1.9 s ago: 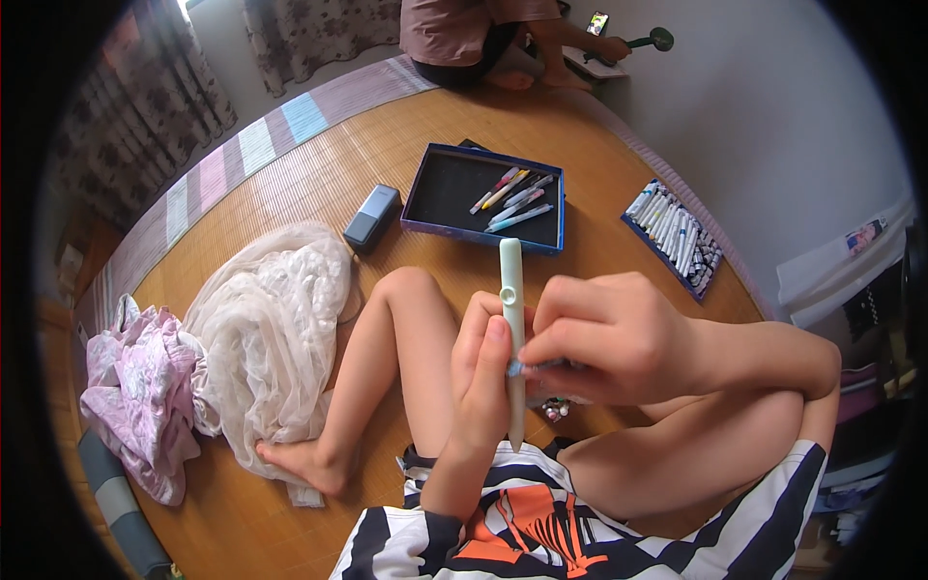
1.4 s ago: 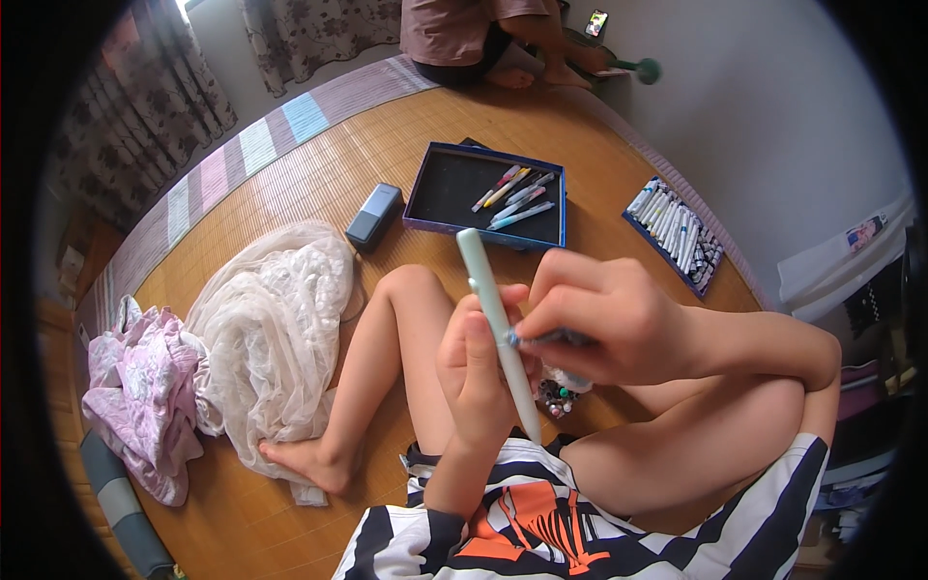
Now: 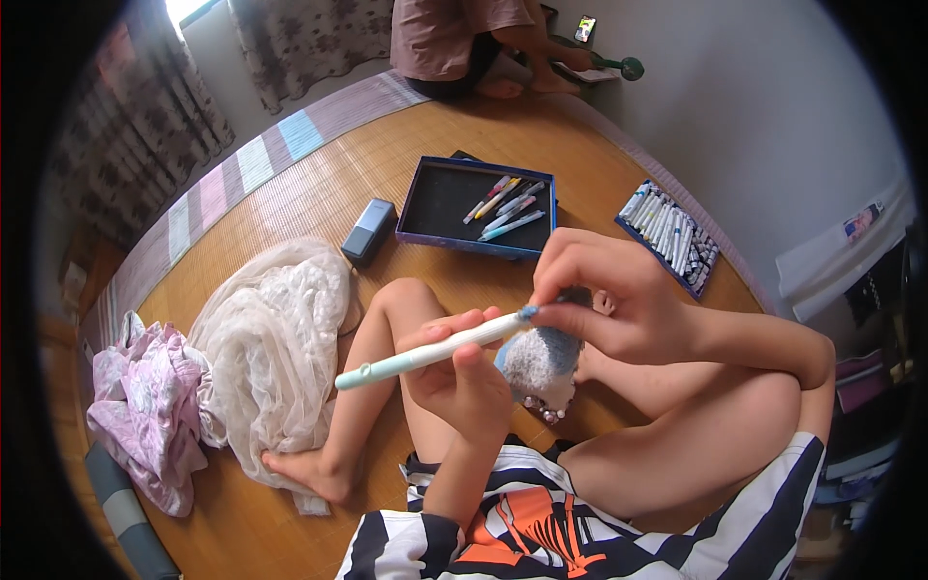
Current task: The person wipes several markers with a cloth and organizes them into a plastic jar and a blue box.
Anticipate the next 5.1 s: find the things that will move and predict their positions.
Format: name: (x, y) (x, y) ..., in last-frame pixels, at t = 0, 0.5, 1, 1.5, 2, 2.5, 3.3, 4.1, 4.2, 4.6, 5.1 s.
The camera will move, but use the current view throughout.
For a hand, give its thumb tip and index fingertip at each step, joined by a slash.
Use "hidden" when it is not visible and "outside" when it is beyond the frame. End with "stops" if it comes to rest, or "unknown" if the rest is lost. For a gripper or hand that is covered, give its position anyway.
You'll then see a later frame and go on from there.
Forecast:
mint green and white pen: (432, 352) (426, 357) (427, 390) (456, 407) (475, 405) (447, 379) (458, 421) (474, 422) (450, 405) (478, 337) (467, 353)
fluffy blue and white cloth: (539, 360) (529, 352) (528, 324) (535, 358) (553, 366) (544, 331) (549, 372) (569, 383) (553, 385) (542, 303) (563, 380)
left hand: (463, 350)/(433, 326) (445, 351)/(433, 337) (479, 352)/(439, 349) (512, 369)/(460, 372) (525, 361)/(486, 373) (467, 377)/(467, 349) (501, 400)/(451, 391) (546, 371)/(503, 380) (510, 375)/(470, 366) (479, 335)/(493, 328) (488, 351)/(484, 339)
right hand: (541, 322)/(537, 301) (539, 318)/(529, 298) (534, 335)/(523, 321) (527, 337)/(505, 313) (535, 310)/(515, 317) (553, 338)/(531, 330) (563, 370)/(559, 346) (557, 327)/(543, 330) (548, 339)/(532, 335) (571, 346)/(569, 335) (587, 365)/(586, 355)

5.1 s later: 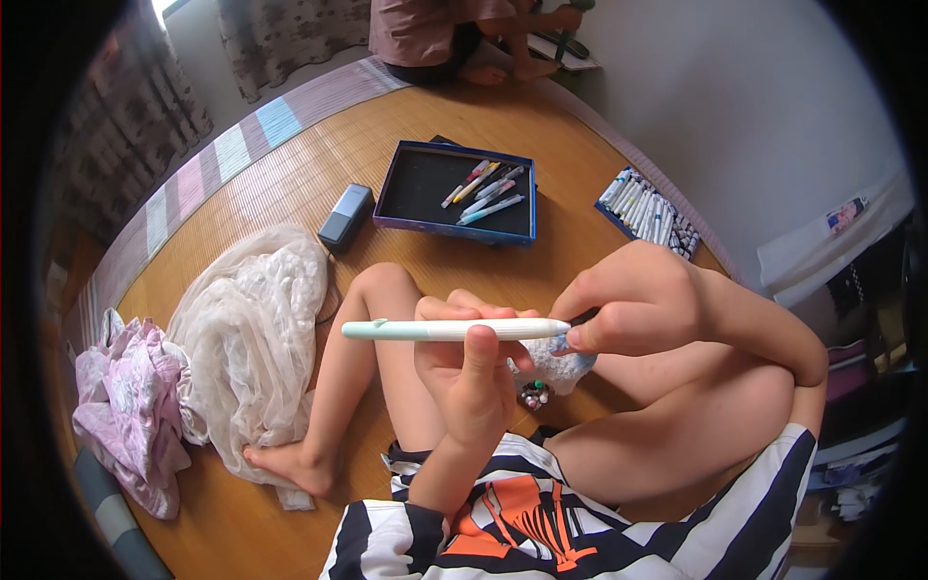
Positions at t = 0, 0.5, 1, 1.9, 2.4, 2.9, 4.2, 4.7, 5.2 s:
mint green and white pen: (455, 331) (424, 364) (475, 359) (491, 313) (514, 314) (505, 341) (493, 317) (431, 362) (548, 366)
fluffy blue and white cloth: (554, 358) (528, 382) (565, 355) (566, 292) (586, 329) (582, 298) (588, 320) (630, 387) (585, 389)
left hand: (477, 328)/(472, 317) (483, 345)/(446, 332) (526, 333)/(486, 335) (522, 308)/(507, 301) (542, 317)/(513, 298) (553, 331)/(519, 321) (535, 299)/(502, 288) (475, 365)/(462, 353) (529, 369)/(539, 355)
right hand: (577, 342)/(576, 332) (540, 323)/(523, 304) (561, 300)/(538, 284) (569, 316)/(576, 287) (605, 343)/(634, 307) (581, 319)/(596, 301) (653, 258)/(652, 255) (689, 342)/(690, 336) (565, 380)/(572, 349)

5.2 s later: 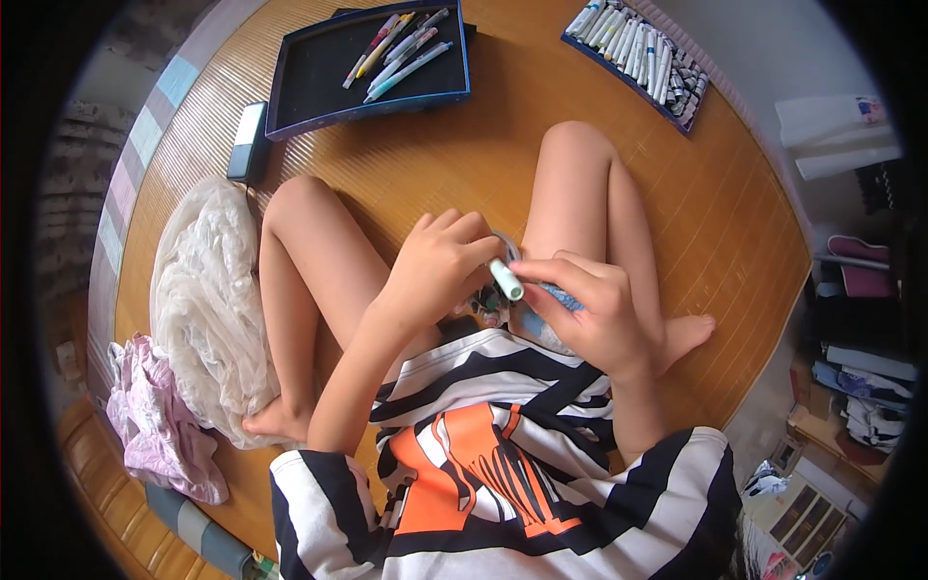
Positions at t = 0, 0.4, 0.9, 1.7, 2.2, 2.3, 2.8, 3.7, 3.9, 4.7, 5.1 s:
mint green and white pen: (500, 274) (497, 273) (493, 269) (541, 306) (535, 353) (529, 345) (475, 310) (514, 319) (500, 344) (509, 303) (531, 315)
fluffy blue and white cloth: (548, 313) (532, 312) (527, 307) (555, 306) (561, 315) (557, 310) (555, 303) (546, 303) (545, 309) (538, 312) (549, 313)
left hand: (483, 273)/(492, 255) (487, 274)/(491, 259) (442, 287)/(447, 269) (472, 302)/(483, 278) (478, 274)/(473, 259) (479, 271)/(474, 256) (483, 248)/(481, 238) (493, 244)/(486, 235) unknown
right hand: (522, 299)/(523, 257) (512, 291)/(512, 268) (508, 300)/(512, 277) (556, 333)/(578, 309) (549, 392)/(580, 365) (541, 386)/(569, 357) (483, 350)/(486, 322) (530, 340)/(541, 314) (520, 368)/(529, 343) (532, 325)/(547, 305) (565, 344)/(581, 317)

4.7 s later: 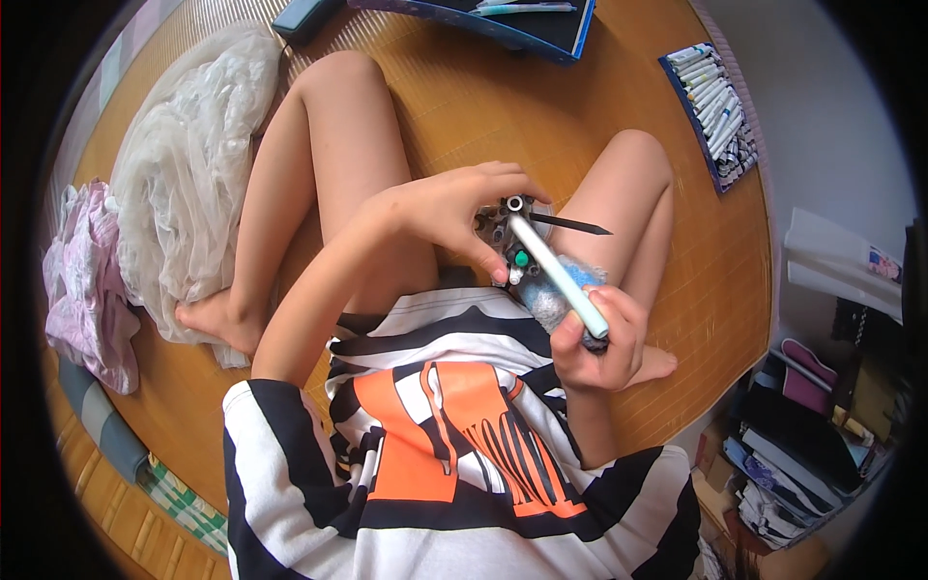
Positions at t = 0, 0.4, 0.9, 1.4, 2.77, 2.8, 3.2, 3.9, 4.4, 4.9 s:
mint green and white pen: (557, 274) (574, 295) (533, 233) (512, 221) hidden hidden hidden hidden hidden hidden
clear plastic jar of pens: (512, 241) (512, 241) (512, 241) (512, 241) (527, 230) (533, 231) (493, 249) (466, 278) (464, 276) (469, 269)
left hand: (511, 263)/(544, 202) (515, 239)/(539, 201) (517, 227)/(528, 197) (498, 204)/(508, 151) (498, 262)/(527, 169) (501, 266)/(531, 174) (482, 280)/(493, 209) (440, 303)/(473, 253) (415, 302)/(451, 286) (441, 299)/(464, 253)
right hand: (570, 304)/(598, 292) (599, 336)/(621, 315) (537, 244)/(549, 226) (510, 230)/(518, 219) (506, 244)/(546, 185) (512, 245)/(549, 192) (470, 288)/(524, 199) (443, 316)/(473, 260) (455, 341)/(458, 305) (444, 315)/(469, 261)

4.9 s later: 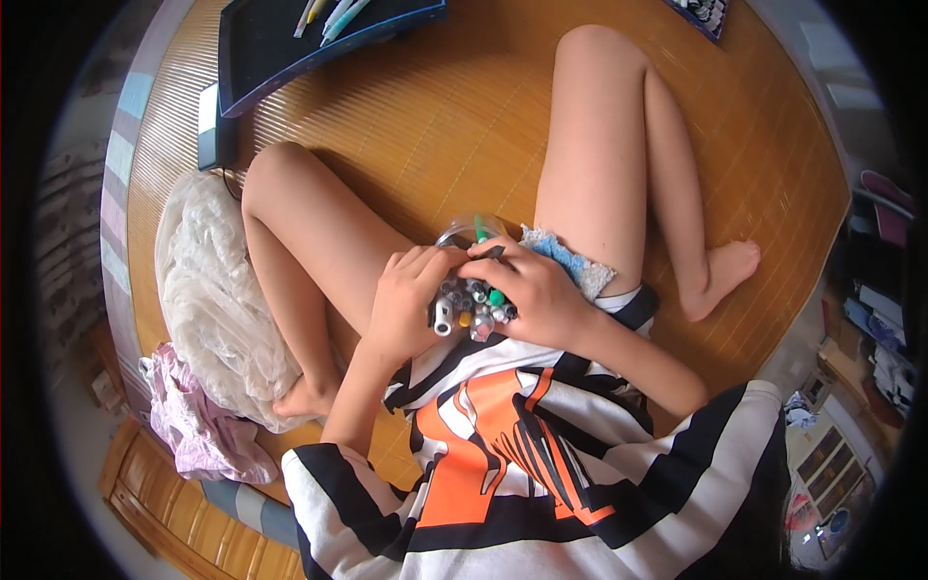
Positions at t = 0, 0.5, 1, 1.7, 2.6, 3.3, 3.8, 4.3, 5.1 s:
mint green and white pen: hidden hidden hidden (478, 341) hidden hidden hidden hidden (471, 247)
clear plastic jar of pens: (473, 275) (455, 232) (479, 320) (466, 365) (485, 244) (481, 271) (482, 279) (483, 282) (469, 259)
left hand: (465, 312)/(461, 261) (451, 180)/(445, 161) (491, 267)/(458, 215) (483, 405)/(445, 313) (479, 259)/(471, 193) (470, 297)/(478, 270) (482, 319)/(490, 293) (454, 323)/(473, 279) (461, 278)/(456, 230)
right hand: (470, 328)/(465, 270) (436, 170)/(428, 138) (477, 240)/(460, 193) (490, 385)/(491, 290) (499, 251)/(477, 198) (536, 285)/(506, 267) (533, 301)/(515, 286) (556, 313)/(515, 265) (497, 265)/(463, 223)

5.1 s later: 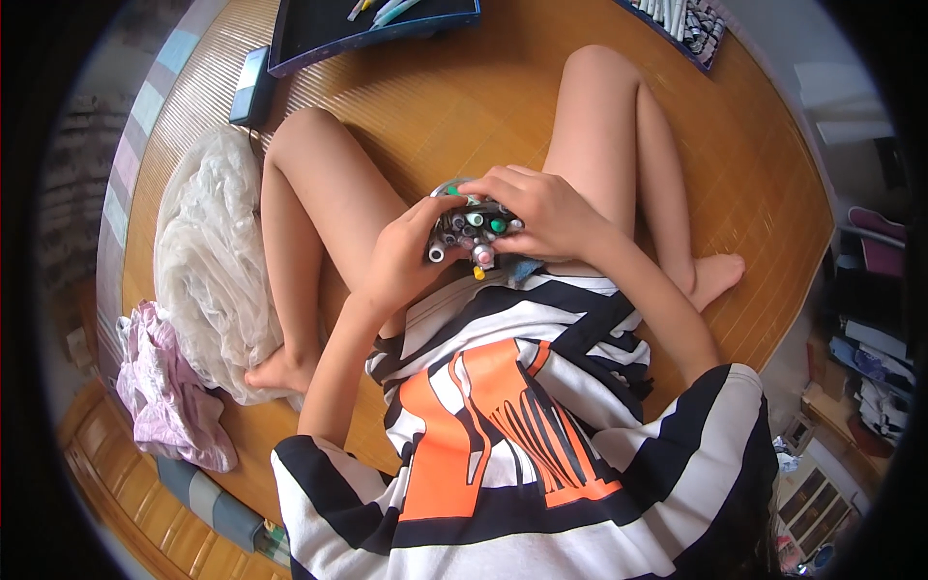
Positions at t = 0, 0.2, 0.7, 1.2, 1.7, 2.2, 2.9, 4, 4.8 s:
fluffy blue and white cloth: (522, 270) (522, 270) (558, 217) (546, 180) stops
clear plastic jar of pens: (473, 225) (473, 231) (473, 229) (467, 229) (470, 226) (479, 230) (475, 236) (447, 223) (451, 220)
left hand: (460, 253)/(462, 203) (454, 263)/(458, 208) (466, 287)/(470, 207) (458, 264)/(467, 211) (468, 254)/(472, 205) (479, 264)/(483, 229) (466, 266)/(469, 242) (432, 255)/(417, 242) (443, 256)/(436, 243)
right hand: (496, 242)/(471, 193) (511, 250)/(483, 187) (547, 258)/(535, 203) (506, 241)/(497, 215) (502, 215)/(494, 183) (498, 216)/(498, 182) (512, 290)/(484, 219) (463, 215)/(447, 191) (473, 226)/(459, 204)

